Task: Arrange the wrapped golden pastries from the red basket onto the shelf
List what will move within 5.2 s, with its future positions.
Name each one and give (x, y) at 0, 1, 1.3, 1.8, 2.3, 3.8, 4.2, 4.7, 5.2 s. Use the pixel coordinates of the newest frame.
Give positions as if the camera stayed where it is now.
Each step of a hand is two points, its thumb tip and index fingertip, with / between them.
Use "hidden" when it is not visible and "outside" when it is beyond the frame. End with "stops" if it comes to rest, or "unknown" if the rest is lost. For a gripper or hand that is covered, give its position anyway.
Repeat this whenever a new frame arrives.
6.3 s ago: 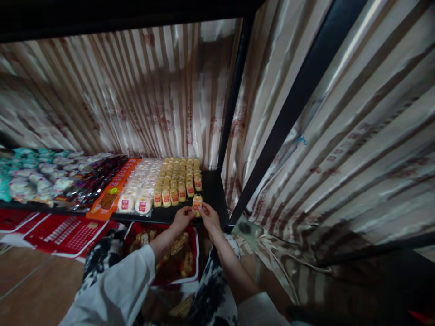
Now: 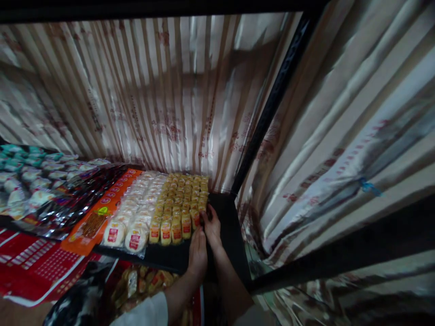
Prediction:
left hand: (202, 231)/(203, 226) (202, 227)/(200, 217) (202, 226)/(199, 216) (200, 233)/(200, 223) (195, 237)/(194, 227) (200, 238)/(194, 225) (199, 234)/(192, 224) (197, 233)/(192, 222) (195, 244)/(191, 232)

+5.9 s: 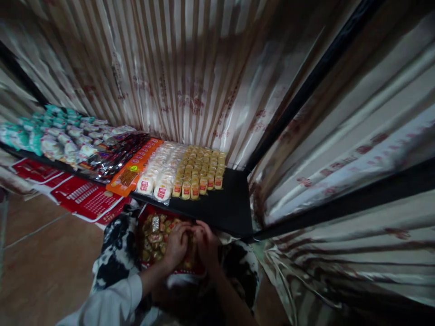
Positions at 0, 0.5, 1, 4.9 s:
right hand: (198, 228)/(196, 221) (190, 256)/(187, 249) (191, 249)/(187, 244) (206, 225)/(201, 219)

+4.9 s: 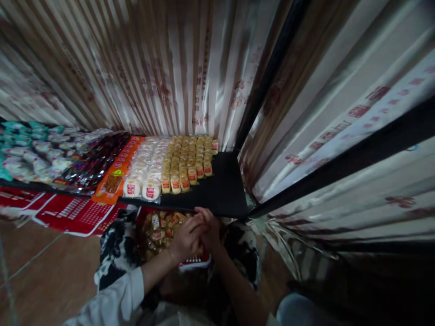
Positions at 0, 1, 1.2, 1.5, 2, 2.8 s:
wrapped golden pastry with red label: hidden hidden (191, 232) (191, 220) (202, 209) (213, 196)

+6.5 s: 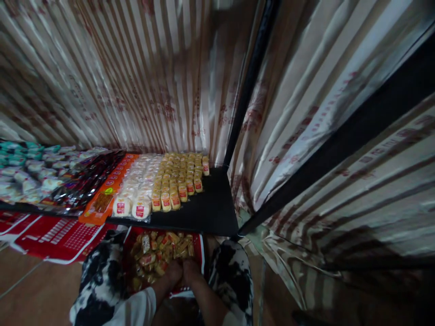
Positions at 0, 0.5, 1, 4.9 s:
wrapped golden pastry with red label: hidden hidden (183, 243) (207, 172)

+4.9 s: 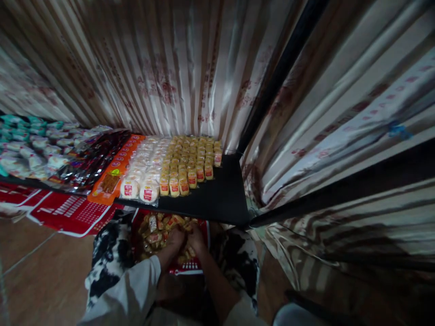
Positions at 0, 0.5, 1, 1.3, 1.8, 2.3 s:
wrapped golden pastry with red label: hidden hidden (186, 225) (184, 229) (200, 209) (225, 181)
right hand: (188, 232)/(185, 224) (184, 224)/(184, 217) (192, 225)/(188, 219) (189, 228)/(188, 225) (204, 215)/(209, 203) (229, 181)/(235, 173)

